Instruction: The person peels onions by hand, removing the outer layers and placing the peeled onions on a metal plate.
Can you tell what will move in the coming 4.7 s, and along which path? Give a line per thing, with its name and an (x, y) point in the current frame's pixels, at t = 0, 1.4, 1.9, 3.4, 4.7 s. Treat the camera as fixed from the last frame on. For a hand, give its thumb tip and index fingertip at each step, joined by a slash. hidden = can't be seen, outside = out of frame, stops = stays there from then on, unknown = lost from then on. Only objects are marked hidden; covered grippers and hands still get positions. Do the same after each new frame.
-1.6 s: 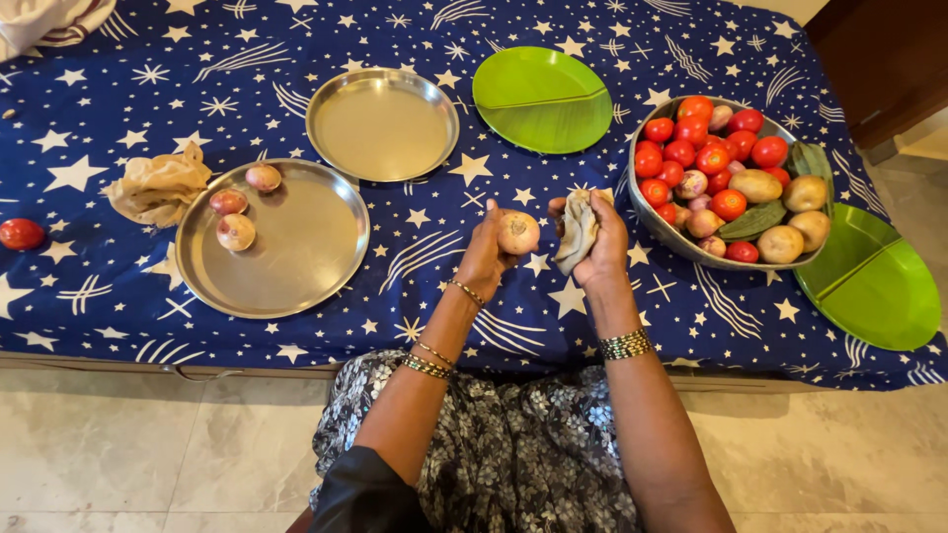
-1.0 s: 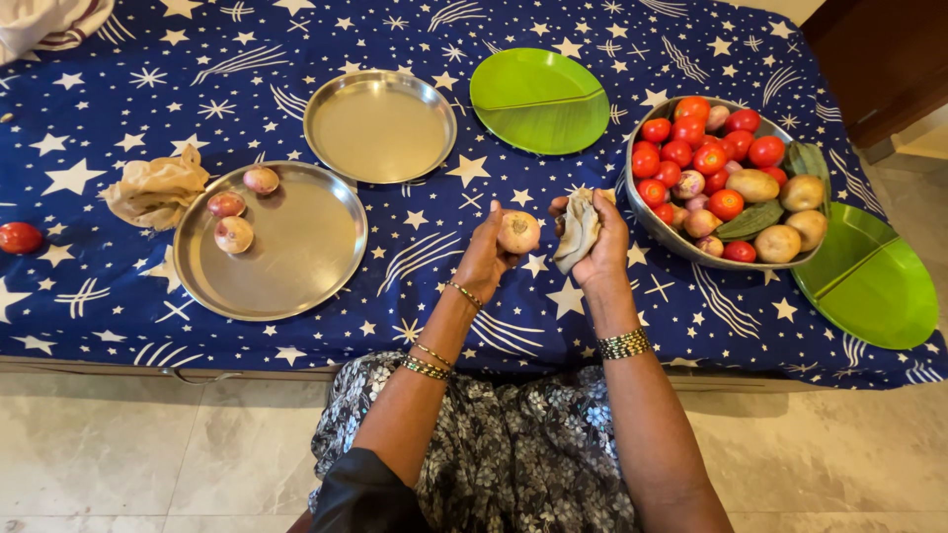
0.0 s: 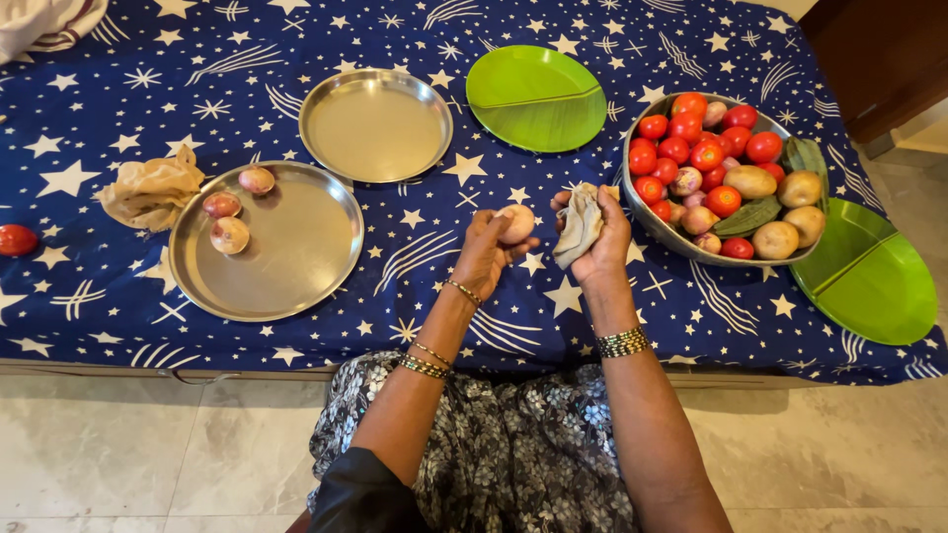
pale pink peeled onion: (515, 224) (539, 255) (542, 254) (524, 244) (553, 242)
small grey-beige wiping cloth: (579, 225) (548, 225) (562, 225) (543, 217) (569, 218)
left hand: (504, 213)/(509, 211) (540, 232)/(546, 248) (537, 236)/(543, 256) (507, 216)/(530, 255) (540, 234)/(553, 249)
right hand: (605, 189)/(580, 190) (562, 193)/(542, 206) (584, 187)/(558, 199) (523, 208)/(517, 209) (585, 184)/(570, 199)

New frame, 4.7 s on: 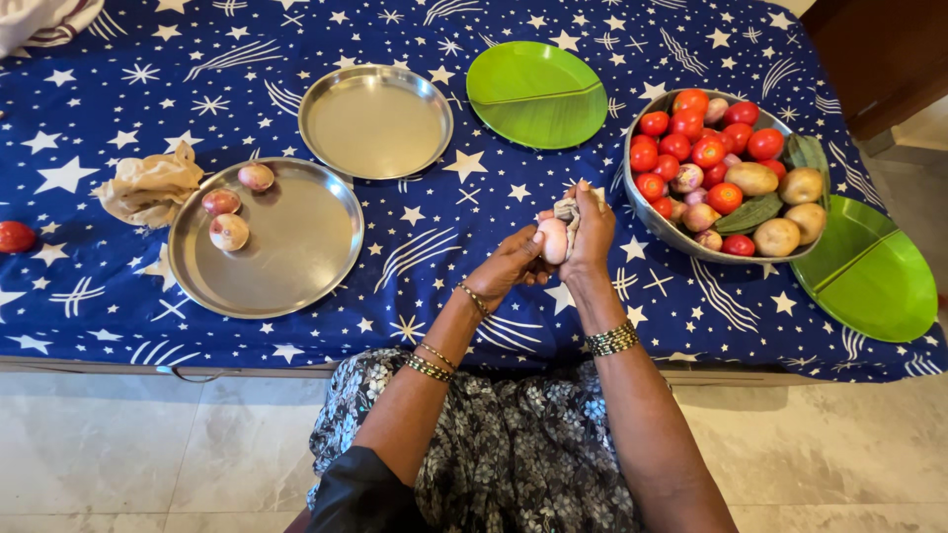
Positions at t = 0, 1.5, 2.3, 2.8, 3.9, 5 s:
pale pink peeled onion: (552, 240) (549, 233) (547, 232) (551, 237) (528, 229) hidden
small grey-beige wiping cloth: (569, 216) (562, 212) (569, 219) (580, 219) (596, 212) (509, 216)
left hand: (540, 232)/(553, 247) (545, 257)/(547, 208) (547, 243)/(543, 211) (548, 252)/(539, 207) (520, 219)/(534, 203) (506, 215)/(504, 203)
right hand: (585, 182)/(570, 197) (572, 190)/(553, 188) (606, 186)/(568, 195) (617, 186)/(573, 200) (653, 185)/(605, 182) (534, 215)/(525, 180)

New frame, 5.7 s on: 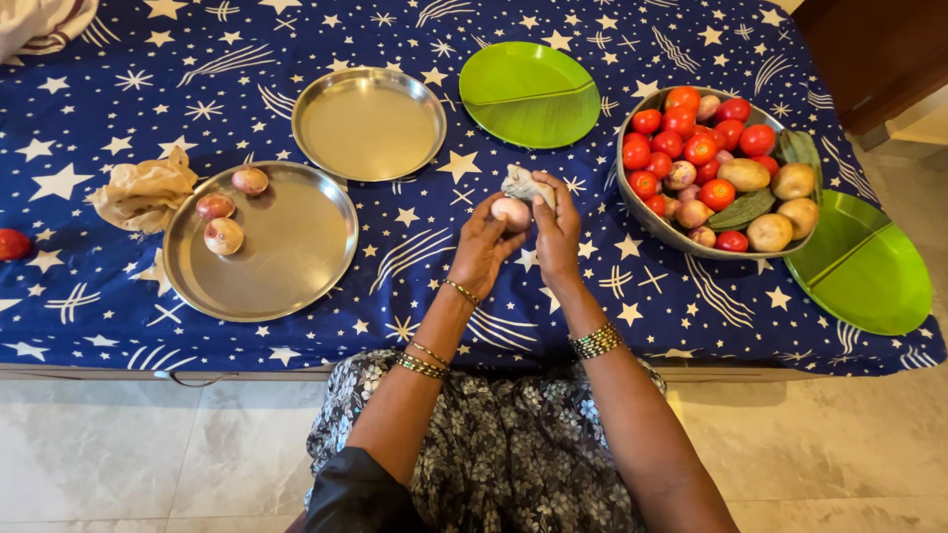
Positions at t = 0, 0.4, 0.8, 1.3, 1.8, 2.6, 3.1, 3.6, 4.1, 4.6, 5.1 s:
pale pink peeled onion: (511, 215) hidden hidden hidden (534, 234) (505, 214) (522, 234) (467, 224) (390, 210) (340, 212) (334, 215)
small grey-beige wiping cloth: (526, 187) (480, 208) (486, 209) (511, 210) (537, 208) (522, 206) (533, 209) (520, 211) (459, 233) (465, 229) (471, 225)
left hand: (502, 213)/(506, 194) (485, 218)/(482, 201) (489, 215)/(493, 202) (509, 228)/(516, 224) (533, 242)/(536, 221) (507, 222)/(508, 206) (519, 240)/(524, 220) (459, 218)/(470, 228) (378, 204)/(398, 209) (328, 215)/(348, 212) (324, 218)/(345, 213)
right hand: (537, 196)/(533, 176) (476, 227)/(479, 192) (493, 213)/(496, 198) (512, 207)/(514, 191) (555, 197)/(542, 201) (523, 208)/(531, 195) (548, 195)/(534, 197) (534, 193)/(523, 191) (460, 225)/(464, 219) (470, 216)/(469, 213) (474, 212)/(473, 214)

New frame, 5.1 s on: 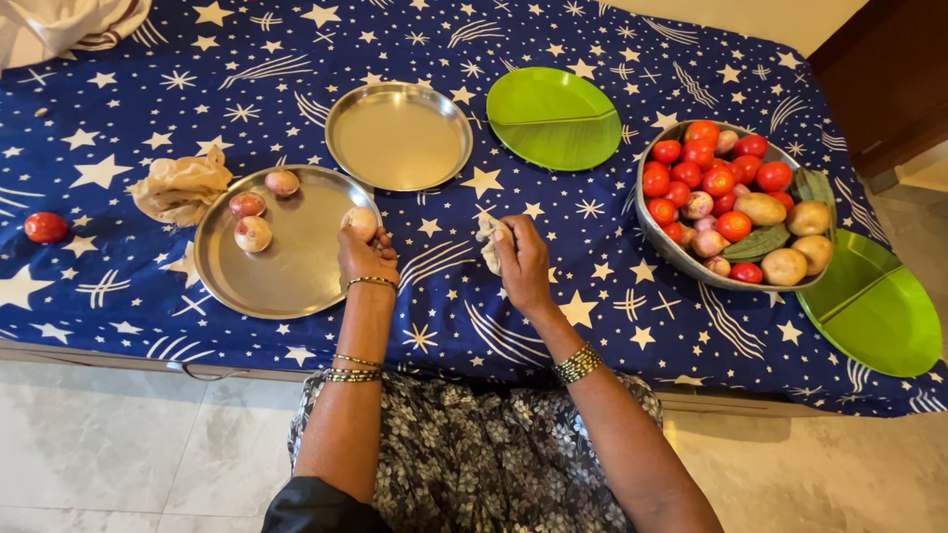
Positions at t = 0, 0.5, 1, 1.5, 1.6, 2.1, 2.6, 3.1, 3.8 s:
pale pink peeled onion: (358, 224) (358, 226) (357, 228) (355, 227) (355, 227) (354, 227) (355, 227) (353, 226) (271, 207)
small grey-beige wiping cloth: (493, 241) (495, 238) (494, 239) (493, 240) (495, 238) (494, 239) (493, 238) (492, 238) (515, 231)
right hand: (498, 229)/(496, 231) (501, 227)/(499, 230) (502, 227)/(498, 230) (502, 226)/(498, 230) (503, 227)/(499, 231) (503, 227)/(498, 231) (501, 227)/(496, 231) (502, 226)/(498, 230) (524, 219)/(519, 222)

